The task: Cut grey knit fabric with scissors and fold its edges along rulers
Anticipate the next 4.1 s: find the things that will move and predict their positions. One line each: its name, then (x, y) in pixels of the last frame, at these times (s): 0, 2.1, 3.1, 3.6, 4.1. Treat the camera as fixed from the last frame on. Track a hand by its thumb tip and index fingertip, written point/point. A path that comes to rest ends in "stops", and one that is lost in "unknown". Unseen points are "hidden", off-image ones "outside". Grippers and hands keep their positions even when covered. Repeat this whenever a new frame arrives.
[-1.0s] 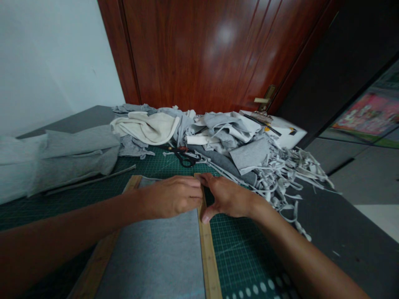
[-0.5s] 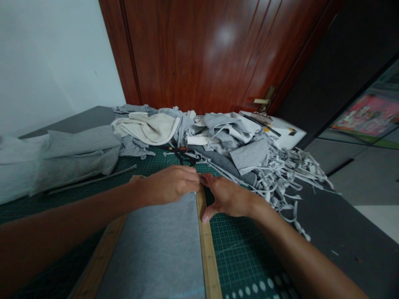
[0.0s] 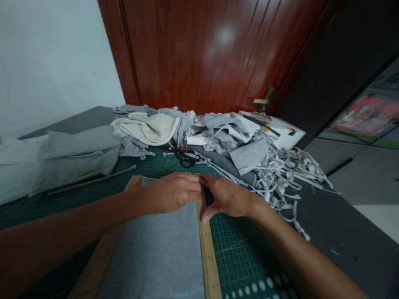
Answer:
left hand: (200, 197)/(194, 206) (211, 291)/outside (197, 229)/(194, 254) (200, 221)/(196, 239) (198, 199)/(198, 216)

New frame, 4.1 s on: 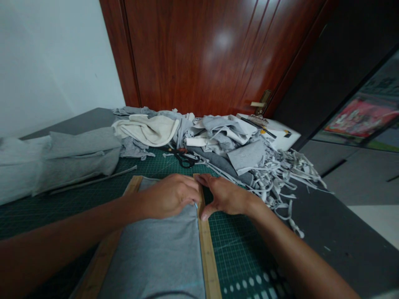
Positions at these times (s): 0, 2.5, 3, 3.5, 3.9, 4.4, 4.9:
grey knit fabric piece: (160, 248) (160, 248) (160, 248) (160, 248) (147, 234) (131, 209) (130, 192)
wooden ruler: (107, 245) (34, 293) (11, 252) stops
left hand: (198, 197)/(197, 214) (113, 205)/(129, 189) (97, 177)/(113, 164) (131, 204)/(145, 181) (144, 199)/(142, 204) (136, 182)/(134, 183) (121, 181)/(128, 168)

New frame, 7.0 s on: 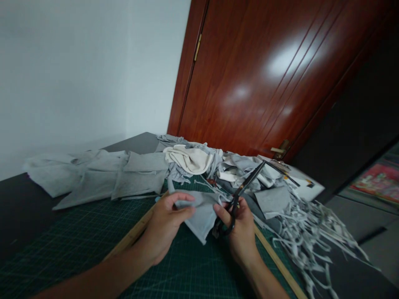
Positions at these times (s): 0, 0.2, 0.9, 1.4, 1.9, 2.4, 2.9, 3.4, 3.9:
grey knit fabric piece: (199, 212) (202, 210) (206, 205) (199, 192) (200, 200) (203, 197) (208, 212) (208, 220) (196, 199)
black scissors: (237, 199) (241, 197) (249, 193) (253, 194) (230, 206) (247, 194) (252, 191) (244, 195) (228, 204)
left hand: (196, 210)/(192, 200) (200, 211)/(189, 193) (200, 208)/(192, 189) (196, 204)/(196, 183) (212, 229)/(211, 195) (188, 194)/(180, 193) (210, 221)/(189, 186) (213, 222)/(209, 205) (202, 206)/(197, 189)
right hand: (215, 204)/(227, 203) (220, 202)/(232, 200) (229, 198)/(240, 197) (233, 192)/(245, 194) (213, 199)/(220, 203) (230, 196)/(240, 192) (235, 196)/(243, 190) (226, 198)/(237, 193) (200, 213)/(218, 203)

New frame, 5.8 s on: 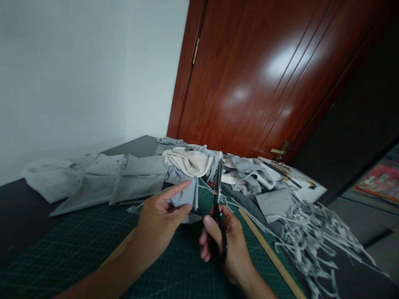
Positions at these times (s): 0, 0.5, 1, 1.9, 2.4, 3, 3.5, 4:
grey knit fabric piece: (186, 196) (154, 160) (156, 159) (172, 180) (173, 181) stops
black scissors: (218, 206) (183, 226) (179, 229) (188, 226) (184, 228) (189, 224) stops
left hand: (197, 202)/(191, 181) (170, 170)/(160, 146) (168, 172)/(160, 145) (181, 190)/(179, 165) unknown
right hand: (204, 216)/(210, 217) (176, 287)/(174, 248) (169, 294)/(169, 255) (176, 271)/(177, 243) (158, 298)/(173, 254) (176, 272)/(178, 239) (181, 277)/(177, 247) (182, 273)/(181, 247)

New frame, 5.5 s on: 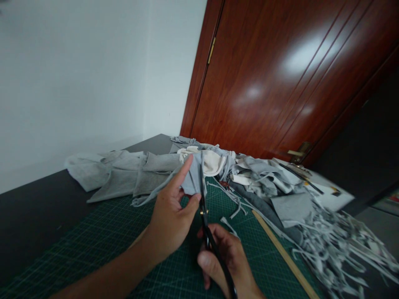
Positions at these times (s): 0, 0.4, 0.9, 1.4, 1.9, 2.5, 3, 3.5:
black scissors: (205, 220) (205, 220) (205, 220) (205, 221) (206, 219) (215, 212) stops
left hand: (203, 192)/(191, 157) (204, 192)/(191, 154) (203, 193)/(191, 154) (206, 193)/(191, 155) (201, 185)/(194, 161) (193, 208)/(198, 219) (201, 205)/(212, 186) unknown
right hand: (199, 259)/(196, 242) (198, 261)/(196, 242) (198, 261)/(197, 242) (193, 264)/(196, 243) (194, 258)/(198, 242) (205, 246)/(205, 232) (212, 251)/(203, 236) (215, 255)/(204, 238)

